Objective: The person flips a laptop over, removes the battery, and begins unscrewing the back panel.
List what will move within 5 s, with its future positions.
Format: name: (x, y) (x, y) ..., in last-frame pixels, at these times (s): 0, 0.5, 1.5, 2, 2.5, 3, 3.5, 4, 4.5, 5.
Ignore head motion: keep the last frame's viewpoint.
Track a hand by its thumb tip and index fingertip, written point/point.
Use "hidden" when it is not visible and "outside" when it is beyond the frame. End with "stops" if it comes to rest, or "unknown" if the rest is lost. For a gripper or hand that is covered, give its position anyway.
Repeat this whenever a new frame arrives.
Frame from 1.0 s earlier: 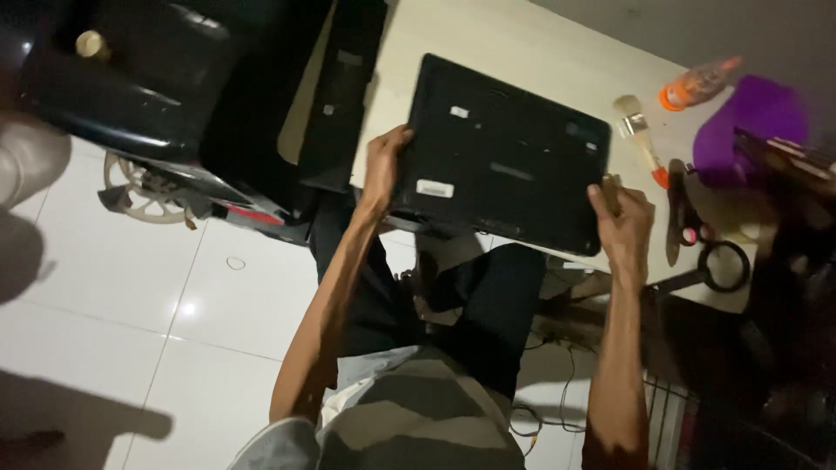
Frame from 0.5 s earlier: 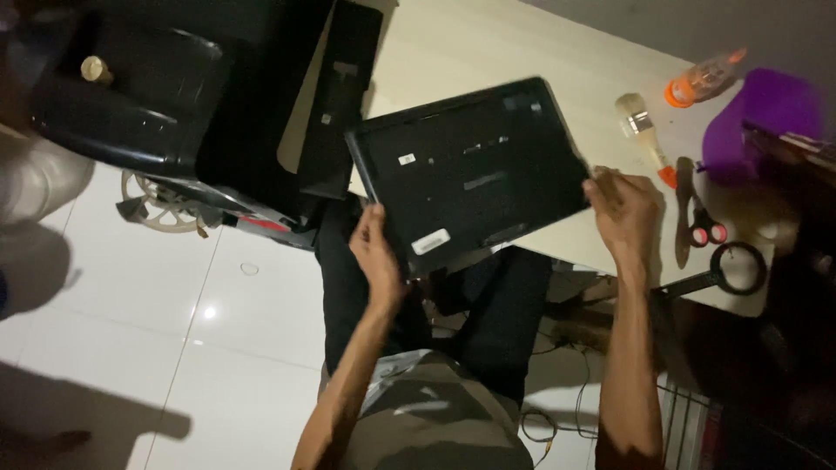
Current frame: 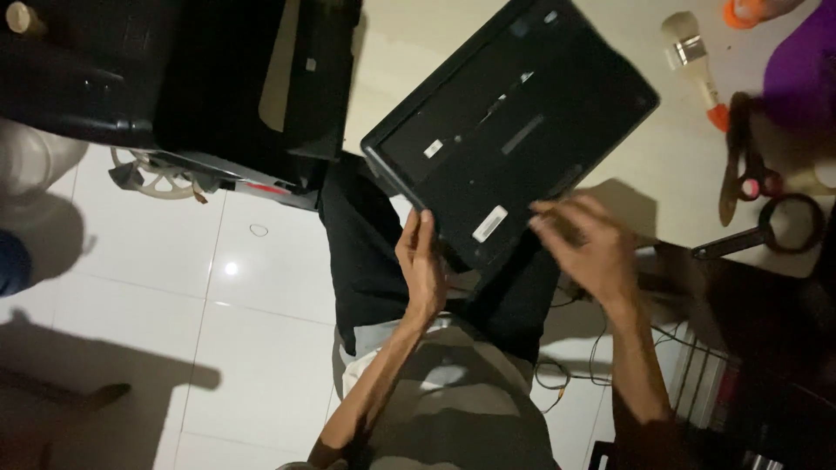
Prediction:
black laptop: (509, 131) (522, 119) (521, 122) (521, 118) (522, 105) stops
small screwdriver: (563, 176) (487, 224) (498, 214) (598, 167) (567, 182) (522, 221) (553, 262) (549, 264) (517, 275) (532, 233)
left hand: (430, 212)/(425, 191) (468, 228)/(462, 200) (467, 225)/(461, 206) (460, 219)/(455, 192) (447, 224)/(421, 202) (516, 229)/(521, 232) (495, 227)/(494, 232) (517, 264)/(525, 263) (513, 289)/(533, 248) (500, 156)/(488, 132)
right hand: (533, 224)/(538, 213) (476, 251)/(477, 214) (488, 240)/(496, 211) (593, 180)/(581, 155) (590, 188)/(597, 170) (549, 237)/(563, 227) (556, 266)/(554, 260) (554, 267)/(557, 255) (521, 283)/(518, 267) (563, 232)/(542, 255)

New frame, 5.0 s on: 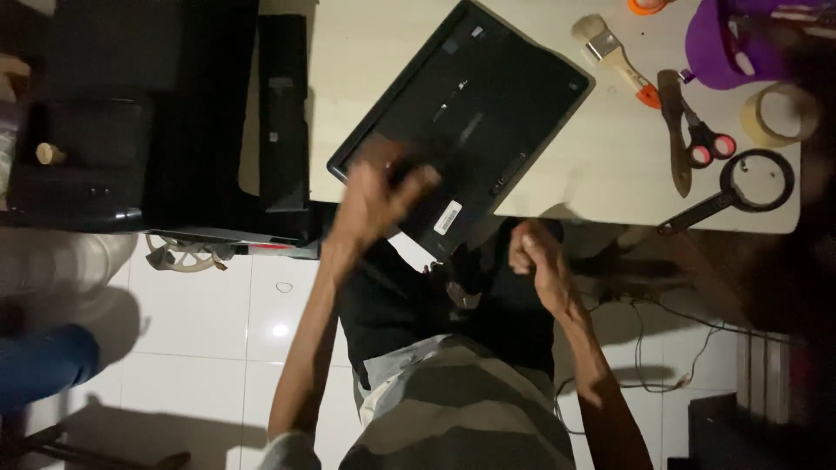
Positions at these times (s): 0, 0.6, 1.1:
small screwdriver: (491, 241) (504, 199) hidden
left hand: (433, 178)/(422, 160) (382, 114)/(372, 108) (370, 97)/(359, 94)
right hand: (523, 234)/(511, 260) (490, 214)/(509, 189) (511, 150)/(501, 157)

